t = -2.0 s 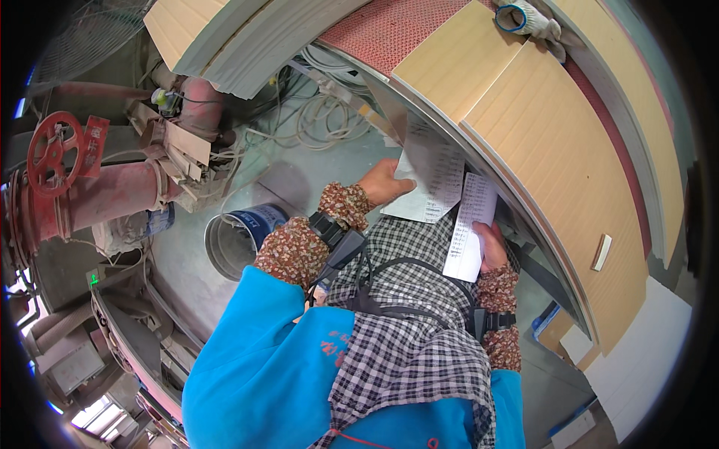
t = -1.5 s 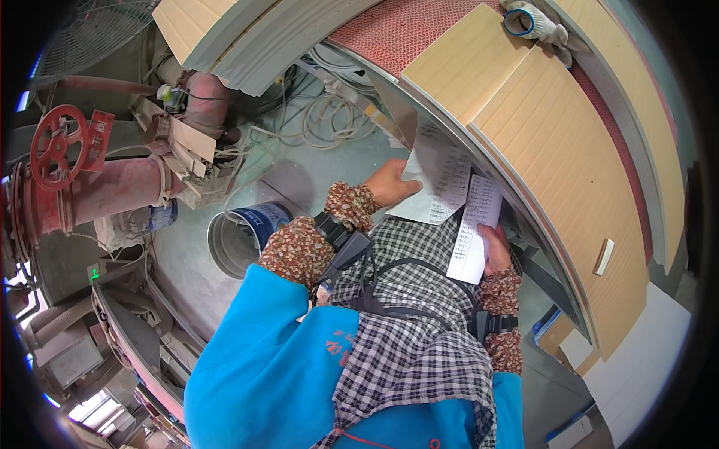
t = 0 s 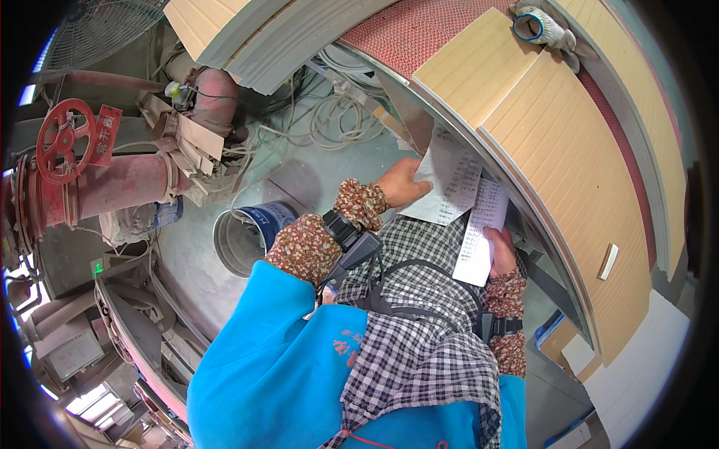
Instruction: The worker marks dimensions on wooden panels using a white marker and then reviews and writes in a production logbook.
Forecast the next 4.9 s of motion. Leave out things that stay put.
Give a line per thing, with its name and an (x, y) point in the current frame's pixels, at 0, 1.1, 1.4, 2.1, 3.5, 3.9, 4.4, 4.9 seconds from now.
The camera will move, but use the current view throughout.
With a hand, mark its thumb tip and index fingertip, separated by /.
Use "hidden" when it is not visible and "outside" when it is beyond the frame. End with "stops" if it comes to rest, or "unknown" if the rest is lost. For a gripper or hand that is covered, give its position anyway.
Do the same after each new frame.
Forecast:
wide handwritten paper sheet: (448, 180) (444, 179) (444, 179) (441, 181) (431, 218) (427, 219) (430, 214) (427, 207)
narrow folded paper list: (481, 231) (480, 232) (480, 232) (479, 231) (470, 238) (462, 250) (465, 237) (464, 229)
right hand: (487, 230)/(482, 219) (485, 230)/(479, 218) (484, 230)/(480, 218) (485, 229)/(479, 218) (472, 234)/(465, 229) (464, 244)/(454, 239) (467, 234)/(460, 229) (467, 225)/(466, 210)

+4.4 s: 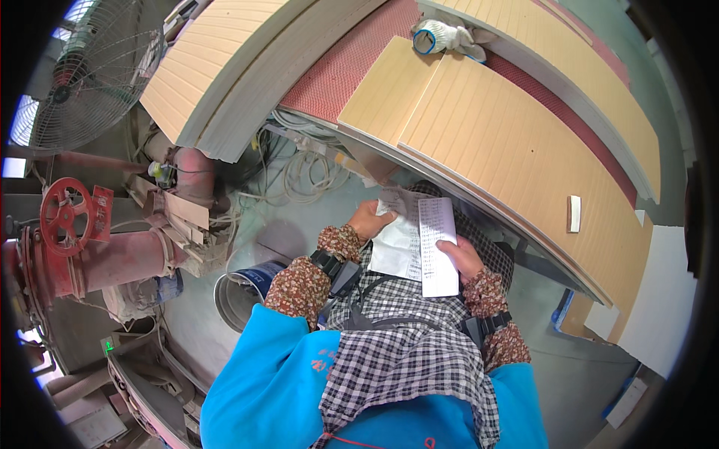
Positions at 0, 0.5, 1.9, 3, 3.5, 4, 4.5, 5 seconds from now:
wide handwritten paper sheet: (400, 236) (396, 230) (406, 252) (396, 253) stops
left hand: (396, 215)/(398, 210) (392, 212)/(391, 205) (424, 210)/(412, 180) (405, 210)/(404, 184) (400, 212)/(396, 180) stops
right hand: (438, 244)/(432, 241) (435, 235)/(432, 223) (449, 212)/(444, 212) (440, 216)/(442, 204) stops

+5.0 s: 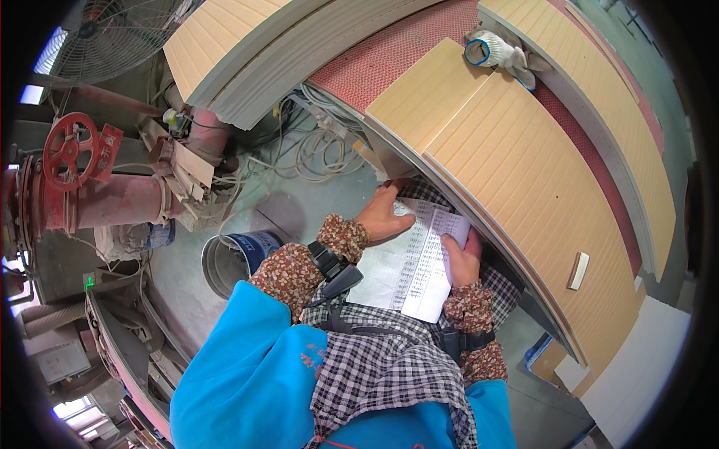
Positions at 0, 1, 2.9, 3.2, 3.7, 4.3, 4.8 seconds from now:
wide handwritten paper sheet: (391, 259) (401, 239) (401, 238) (400, 234) hidden hidden (399, 235)
left hand: (407, 216)/(406, 182) (396, 187)/(388, 170) (418, 252)/(430, 230) (419, 249)/(431, 226) unknown
right hand: (445, 237)/(454, 219) (458, 231)/(472, 216) (449, 230)/(464, 214) (450, 228)/(467, 214) (450, 233)/(449, 220) unknown

